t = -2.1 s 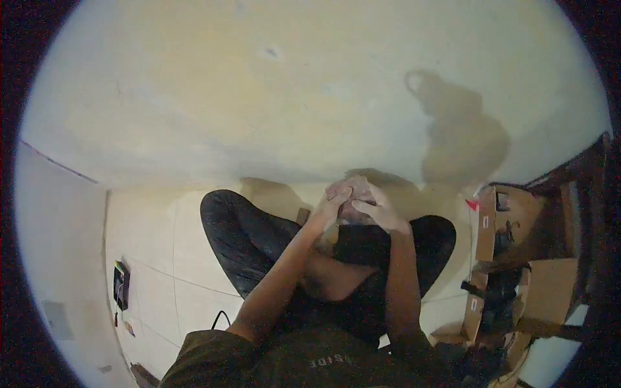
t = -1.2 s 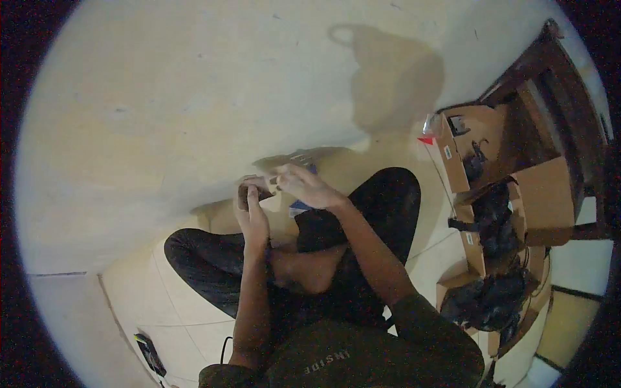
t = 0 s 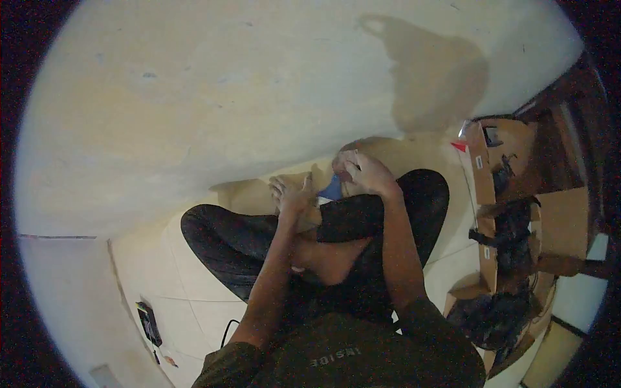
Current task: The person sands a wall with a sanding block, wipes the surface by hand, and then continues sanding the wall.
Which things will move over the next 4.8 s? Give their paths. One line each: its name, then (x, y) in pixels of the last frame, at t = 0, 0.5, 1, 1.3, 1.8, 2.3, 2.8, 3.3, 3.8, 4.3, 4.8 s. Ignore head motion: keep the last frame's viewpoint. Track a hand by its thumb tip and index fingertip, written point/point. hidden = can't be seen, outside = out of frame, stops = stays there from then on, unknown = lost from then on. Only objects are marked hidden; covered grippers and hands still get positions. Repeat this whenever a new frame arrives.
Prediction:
reddish-brown sanding block: (344, 165) (342, 171) (346, 170) (344, 159) (517, 79) (454, 92) (453, 88) (458, 90) (467, 73) (466, 64) (457, 66)
left hand: (311, 184)/(282, 174) (322, 181)/(295, 172) (287, 173)/(291, 172) (298, 174)/(292, 163) (154, 28)/(93, 19) (242, 12)/outside (236, 24)/outside (246, 47)/(164, 12) (258, 64)/(165, 29) (250, 63)/(163, 27) (252, 62)/(163, 28)
right hand: (346, 163)/(344, 158) (346, 170)/(350, 167) (350, 177)/(350, 166) (348, 167)/(340, 157) (503, 76)/(521, 69) (416, 88)/(464, 73) (405, 86)/(458, 72) (403, 85)/(460, 76) (408, 76)/(465, 65) (411, 71)/(459, 56) (395, 70)/(454, 54)

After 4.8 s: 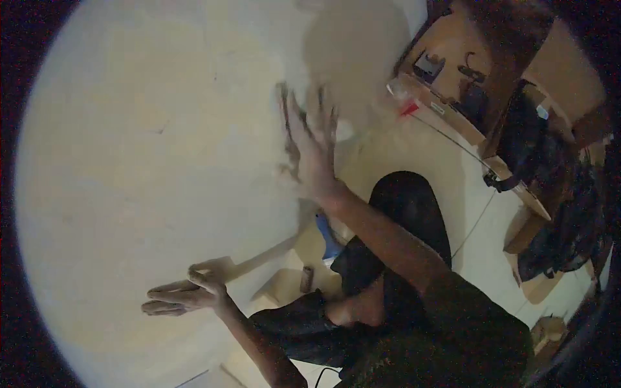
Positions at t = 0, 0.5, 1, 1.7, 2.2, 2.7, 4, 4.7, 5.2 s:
reddish-brown sanding block: (306, 109) (308, 97) (302, 115) (299, 106) (292, 111) (291, 109) (273, 56) (283, 88) (276, 104)
left hand: (192, 270)/(147, 293) (208, 255)/(160, 290) (239, 231)/(168, 279) (251, 241)/(206, 256) (246, 240)/(190, 264) (251, 242)/(208, 258) (252, 246)/(192, 268) (252, 242)/(226, 258) (253, 241)/(224, 260)
right hand: (265, 178)/(290, 106) (267, 170)/(294, 98) (260, 172)/(284, 97) (259, 172)/(277, 104) (256, 165)/(275, 100) (254, 160)/(269, 84) (230, 138)/(257, 47) (239, 154)/(261, 69) (238, 173)/(253, 97)

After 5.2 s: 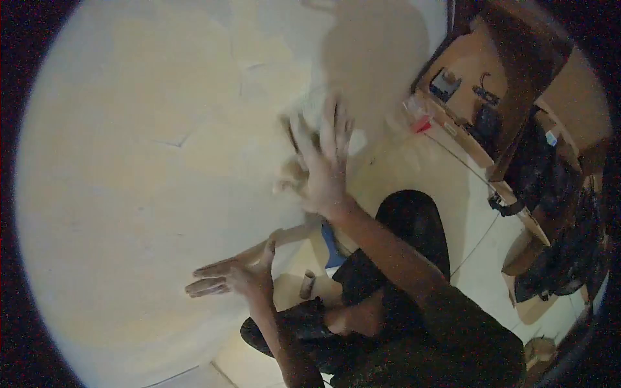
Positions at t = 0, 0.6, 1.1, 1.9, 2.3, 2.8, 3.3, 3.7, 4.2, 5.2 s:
reddish-brown sanding block: (315, 124) (316, 135) (300, 115) (302, 98) (304, 103) (307, 117) (302, 119) (296, 91) (299, 115) (300, 123)
left hand: (272, 244)/(241, 259) (268, 243)/(238, 257) (256, 246)/(212, 259) (252, 244)/(211, 257) (258, 250)/(202, 259) (249, 241)/(200, 259) (247, 245)/(208, 257) (252, 245)/(213, 260) (253, 246)/(200, 259) (250, 245)/(207, 259)
right hand: (272, 184)/(295, 115) (288, 174)/(302, 121) (259, 167)/(283, 94) (247, 158)/(280, 71) (251, 170)/(278, 84) (258, 169)/(283, 97) (254, 157)/(283, 85) (245, 158)/(278, 79) (251, 163)/(280, 88) (258, 168)/(275, 105)

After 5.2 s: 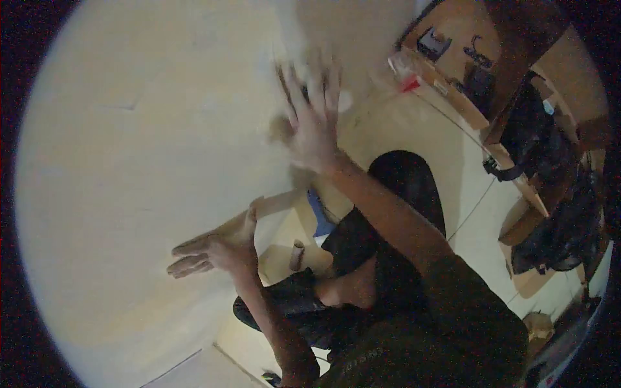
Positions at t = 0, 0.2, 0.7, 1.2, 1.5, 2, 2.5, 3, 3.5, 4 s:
reddish-brown sanding block: (306, 84) (300, 64) (298, 62) (379, 36) (327, 56) (331, 49) (338, 59) (330, 71) (342, 62) (319, 95)
left hand: (254, 213)/(209, 232) (253, 214)/(214, 233) (255, 215)/(204, 236) (252, 213)/(201, 238) (250, 214)/(189, 246) (240, 218)/(194, 235) (120, 304)/(95, 321) (134, 298)/(101, 314) (131, 296)/(99, 312) (136, 296)/(105, 315)
right hand: (262, 132)/(280, 66) (256, 132)/(282, 59) (264, 118)/(273, 61) (368, 42)/(371, 24) (319, 63)/(320, 35) (305, 74)/(323, 32) (297, 90)/(332, 40) (296, 90)/(339, 48) (308, 80)/(343, 47) (289, 116)/(317, 82)

